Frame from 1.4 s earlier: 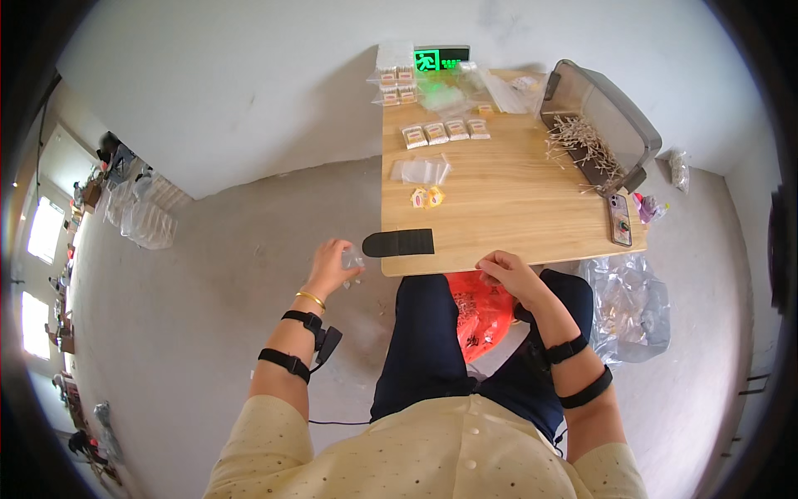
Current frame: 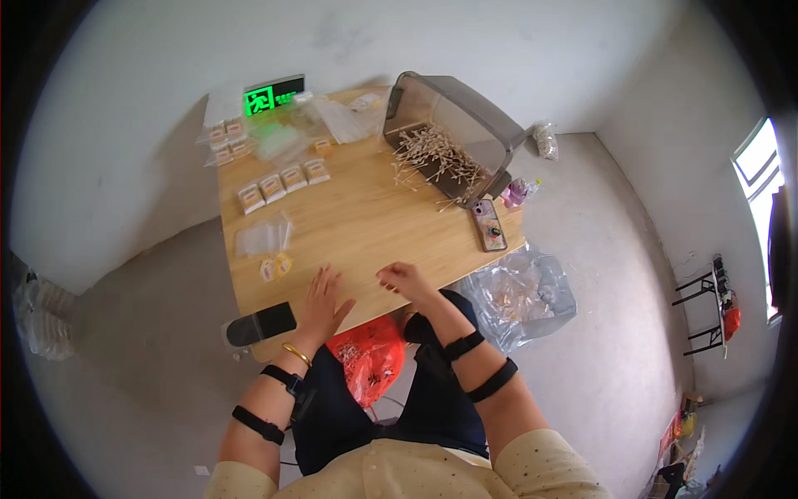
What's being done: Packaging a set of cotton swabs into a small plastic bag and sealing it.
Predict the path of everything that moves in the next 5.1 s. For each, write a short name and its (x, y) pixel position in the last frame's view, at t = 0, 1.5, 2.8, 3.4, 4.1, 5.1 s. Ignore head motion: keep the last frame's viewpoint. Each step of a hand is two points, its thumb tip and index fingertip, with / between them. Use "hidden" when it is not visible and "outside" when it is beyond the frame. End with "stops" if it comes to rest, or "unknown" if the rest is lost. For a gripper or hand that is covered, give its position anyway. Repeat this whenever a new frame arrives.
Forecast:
heap of loose cotton swabs: (430, 152) (415, 171) (385, 201) stops
right hand: (376, 273)/(374, 277) (400, 173)/(409, 154) (362, 229)/(355, 226) (342, 254)/(340, 247) (436, 242)/(440, 246) (409, 262)/(412, 262)

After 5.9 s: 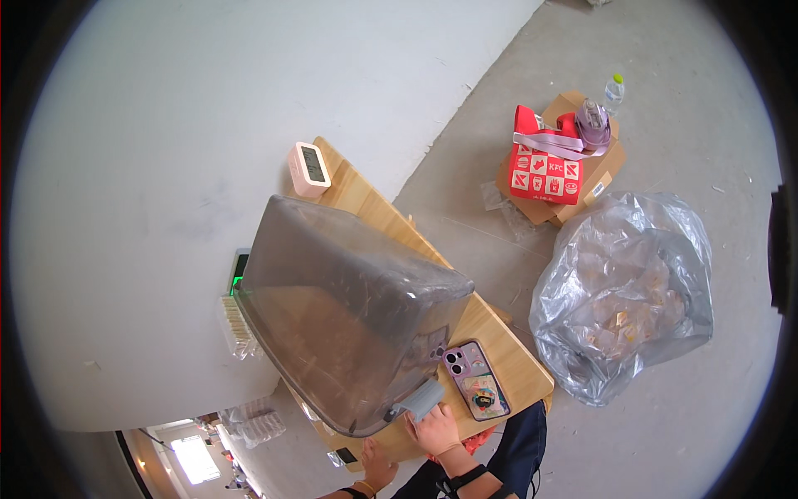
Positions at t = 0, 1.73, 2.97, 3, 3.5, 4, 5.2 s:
left hand: (397, 464)/(371, 438) outside (325, 485)/(325, 479) (323, 486)/(323, 479) (378, 466)/(362, 449) (388, 407)/(359, 389) unknown
right hand: (408, 422)/(412, 415) outside (470, 453)/(476, 440) (444, 462)/(449, 449) (384, 428)/(387, 421) (392, 402)/(389, 400) (381, 397)/(378, 396)

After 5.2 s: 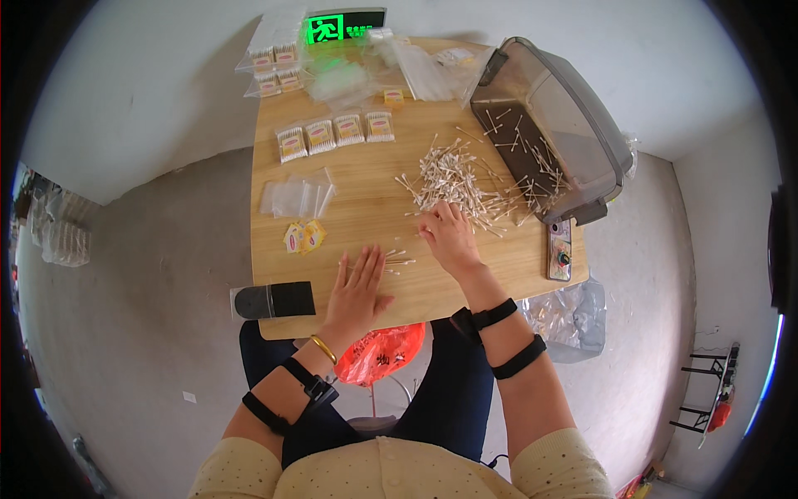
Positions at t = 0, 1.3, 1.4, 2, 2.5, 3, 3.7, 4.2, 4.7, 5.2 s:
right hand: (422, 232)/(422, 229) (387, 235)/(391, 232) (386, 233)/(391, 230) (405, 238)/(410, 235) (404, 230)/(406, 230) (383, 247)/(378, 242) (417, 245)/(412, 239) (393, 252)/(390, 233) (438, 258)/(432, 244) (427, 257)/(426, 242)

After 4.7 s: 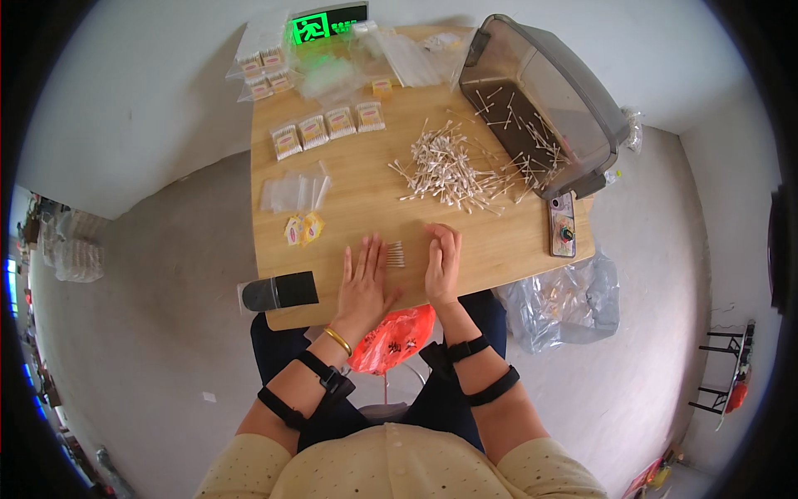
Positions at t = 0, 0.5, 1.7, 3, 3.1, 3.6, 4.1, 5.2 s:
left hand: (402, 286)/(382, 241) (402, 286)/(378, 242) (398, 276)/(379, 238) (377, 271)/(357, 233) (370, 268)/(351, 231) (368, 276)/(356, 235) (372, 277)/(360, 236) (372, 277)/(363, 237)
right hand: (435, 241)/(429, 228) (424, 240)/(423, 226) (407, 191)/(409, 179) (417, 281)/(404, 266) (408, 292)/(393, 270) (403, 293)/(384, 268) (407, 286)/(386, 262) (403, 265)/(387, 246)

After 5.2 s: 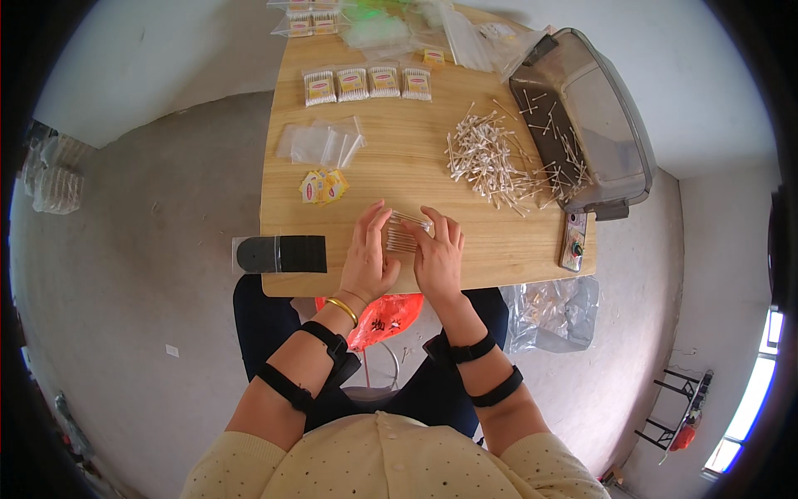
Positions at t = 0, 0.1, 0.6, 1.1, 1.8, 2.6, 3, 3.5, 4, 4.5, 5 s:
single cotton swab: hidden hidden hidden hidden hidden hidden hidden (394, 208) (385, 267) (375, 326) hidden
left hand: (387, 253)/(389, 209) (385, 253)/(389, 209) (399, 250)/(404, 212) (409, 253)/(406, 215) (397, 247)/(386, 201) unknown
right hand: (420, 245)/(407, 223) (421, 245)/(407, 224) (441, 201)/(440, 188) (451, 150)/(455, 148) (418, 224)/(410, 212) (383, 257)/(411, 214) (406, 222)/(411, 209) (407, 206)/(410, 204) (392, 284)/(397, 278) (384, 344)/(390, 335) (442, 186)/(444, 179)

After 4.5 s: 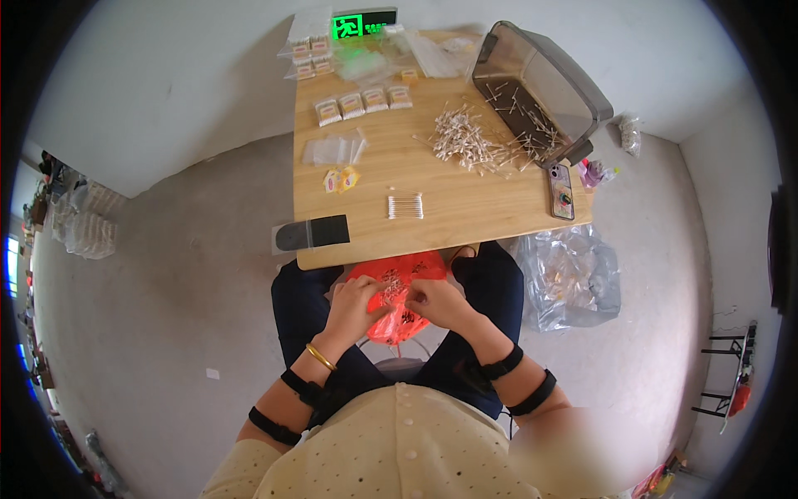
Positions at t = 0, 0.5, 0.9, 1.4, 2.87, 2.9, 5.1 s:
left hand: (389, 303)/(384, 289) (385, 235)/(380, 217) (386, 226)/(382, 199) (383, 230)/(380, 201) (383, 232)/(380, 199) (383, 233)/(380, 199) (401, 234)/(381, 200)
right hand: (405, 302)/(411, 296) (434, 168)/(434, 164) (421, 156)/(423, 155) (409, 199)/(404, 196) (417, 241)/(407, 226) (416, 242)/(407, 226) (415, 227)/(406, 215)

